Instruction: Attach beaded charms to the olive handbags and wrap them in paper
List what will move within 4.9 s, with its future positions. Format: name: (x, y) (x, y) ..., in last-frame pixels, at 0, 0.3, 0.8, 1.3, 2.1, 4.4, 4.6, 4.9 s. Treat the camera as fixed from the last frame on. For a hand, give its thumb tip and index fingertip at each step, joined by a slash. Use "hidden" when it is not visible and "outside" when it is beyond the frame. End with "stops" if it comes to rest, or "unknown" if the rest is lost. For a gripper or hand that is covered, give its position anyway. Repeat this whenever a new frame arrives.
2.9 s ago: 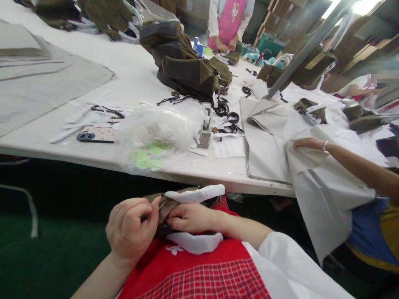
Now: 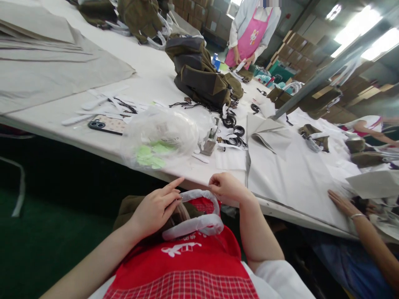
olive handbag with white-wrapped handles: (163, 219) (165, 220) (166, 219) (162, 221) (162, 221) hidden hidden (181, 213)
coiled black shoulder strap: (233, 141) (233, 141) (233, 141) (233, 141) (233, 141) (240, 140) (243, 142) (240, 151)
left hand: (178, 201)/(180, 203) (179, 200)/(179, 206) (178, 201)/(182, 201) (174, 202)/(178, 201) (170, 195)/(175, 199) (237, 145)/(232, 144) (243, 138)/(239, 143) (241, 147)/(235, 154)
right hand: (214, 188)/(211, 190) (208, 194)/(205, 196) (205, 194)/(203, 195) (184, 190)/(183, 193) (179, 207)/(179, 214) unknown

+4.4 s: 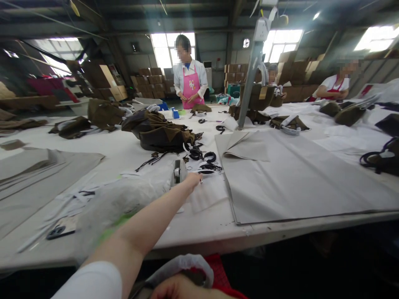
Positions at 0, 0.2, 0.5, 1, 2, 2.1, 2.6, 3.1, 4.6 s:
coiled black shoulder strap: (208, 169) (206, 172) (189, 192) (162, 237) (153, 241) (153, 242) (159, 240) (147, 245) (154, 245)
left hand: (205, 176)/(203, 176) (201, 170)/(202, 176) (187, 188)/(187, 197) (144, 270)/(140, 278) (129, 280)/(141, 265) (129, 282)/(142, 266) (134, 269)/(135, 272) (133, 264)/(132, 265) (137, 283)/(140, 286)

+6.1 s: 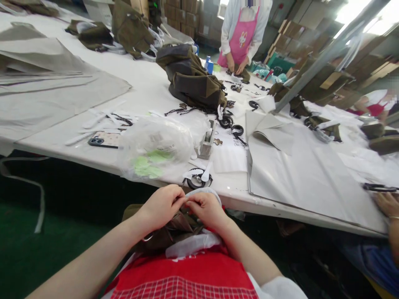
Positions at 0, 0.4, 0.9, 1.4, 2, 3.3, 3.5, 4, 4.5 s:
olive handbag with white-wrapped handles: (175, 228) (173, 232) (170, 227) (169, 225) (166, 228) (176, 206) (178, 206) (175, 199) (170, 210)
coiled black shoulder strap: (198, 179) (199, 181) (196, 183) (202, 182) (181, 176) hidden hidden hidden hidden
left hand: (184, 198)/(183, 203) (179, 216)/(182, 210) (175, 195)/(176, 192) (197, 177)/(193, 188) (182, 175)/(183, 174) (174, 216)/(182, 218) (177, 213)/(187, 208) (165, 213)/(167, 215) (166, 191)/(165, 194)
right hand: (187, 202)/(182, 205) (211, 170)/(205, 167) (202, 177)/(203, 184) (207, 217)/(203, 214) (204, 207)/(199, 210) (191, 180)/(188, 182) (199, 178)/(194, 179) (204, 167)/(199, 169) (209, 179)/(206, 183)

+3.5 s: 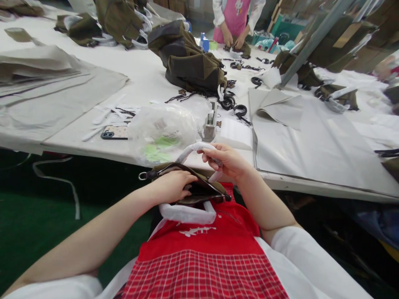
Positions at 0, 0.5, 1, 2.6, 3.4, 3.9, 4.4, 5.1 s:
olive handbag with white-wrapped handles: (190, 187) (189, 180) (182, 188) (191, 170) (188, 177) stops
beaded charm with black cord: (181, 94) (181, 94) (181, 94) (181, 94) (173, 93) (165, 92) (181, 126) (212, 194)
left hand: (189, 188)/(197, 183) (178, 188)/(180, 190) (177, 170)/(176, 174) (168, 158)/(160, 144) unknown
right hand: (204, 151)/(200, 154) (208, 143)/(205, 147) (215, 157)/(212, 161) (222, 147)/(225, 138) (218, 149)/(222, 140) (218, 148)/(222, 138) (217, 172)/(194, 188) (201, 182)/(192, 192)

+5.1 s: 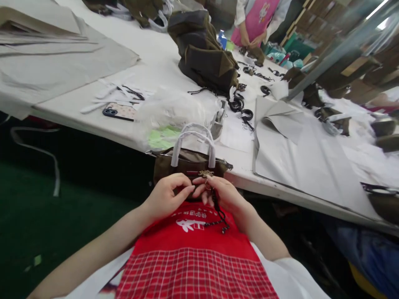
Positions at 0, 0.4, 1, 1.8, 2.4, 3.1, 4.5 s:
beaded charm with black cord: (211, 189) (208, 201) (209, 196) (201, 182) (207, 177) (209, 176) (214, 164)
left hand: (192, 189)/(193, 193) (194, 192)/(204, 185) (194, 184)/(196, 188) (195, 180)/(195, 182) (203, 182)/(207, 183) (210, 175)/(207, 179) (214, 160)/(211, 161)
right hand: (207, 176)/(195, 184) (207, 170)/(187, 201) (204, 181)/(196, 194) (223, 172)/(214, 172) (210, 179)/(204, 180) (214, 175)/(210, 183) (207, 168)/(208, 172)

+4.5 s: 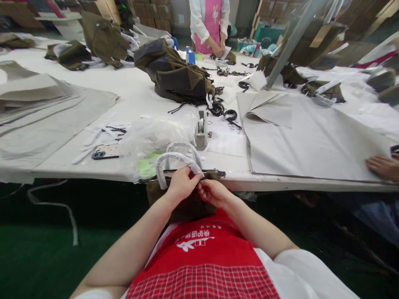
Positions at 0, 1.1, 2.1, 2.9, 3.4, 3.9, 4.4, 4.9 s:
beaded charm with black cord: (201, 179) (200, 182) (202, 185) (203, 189) (201, 188) (204, 194) (200, 192) (201, 191)
small piece of clear tape: hidden hidden hidden hidden hidden (223, 191) (224, 184) (207, 190)
left hand: (202, 174)/(200, 176) (196, 180)/(193, 184) (197, 185)/(197, 183) (198, 191)/(199, 189) (197, 192)/(199, 191) (212, 202)/(215, 200) (190, 205)/(192, 213) (195, 189)/(198, 189)
right hand: (199, 183)/(200, 187) (201, 183)/(201, 189) (208, 187)/(206, 182) (214, 163)/(213, 164) (240, 163)/(238, 165) (226, 192)/(222, 194) (229, 187)/(225, 184) (209, 195)/(207, 198)

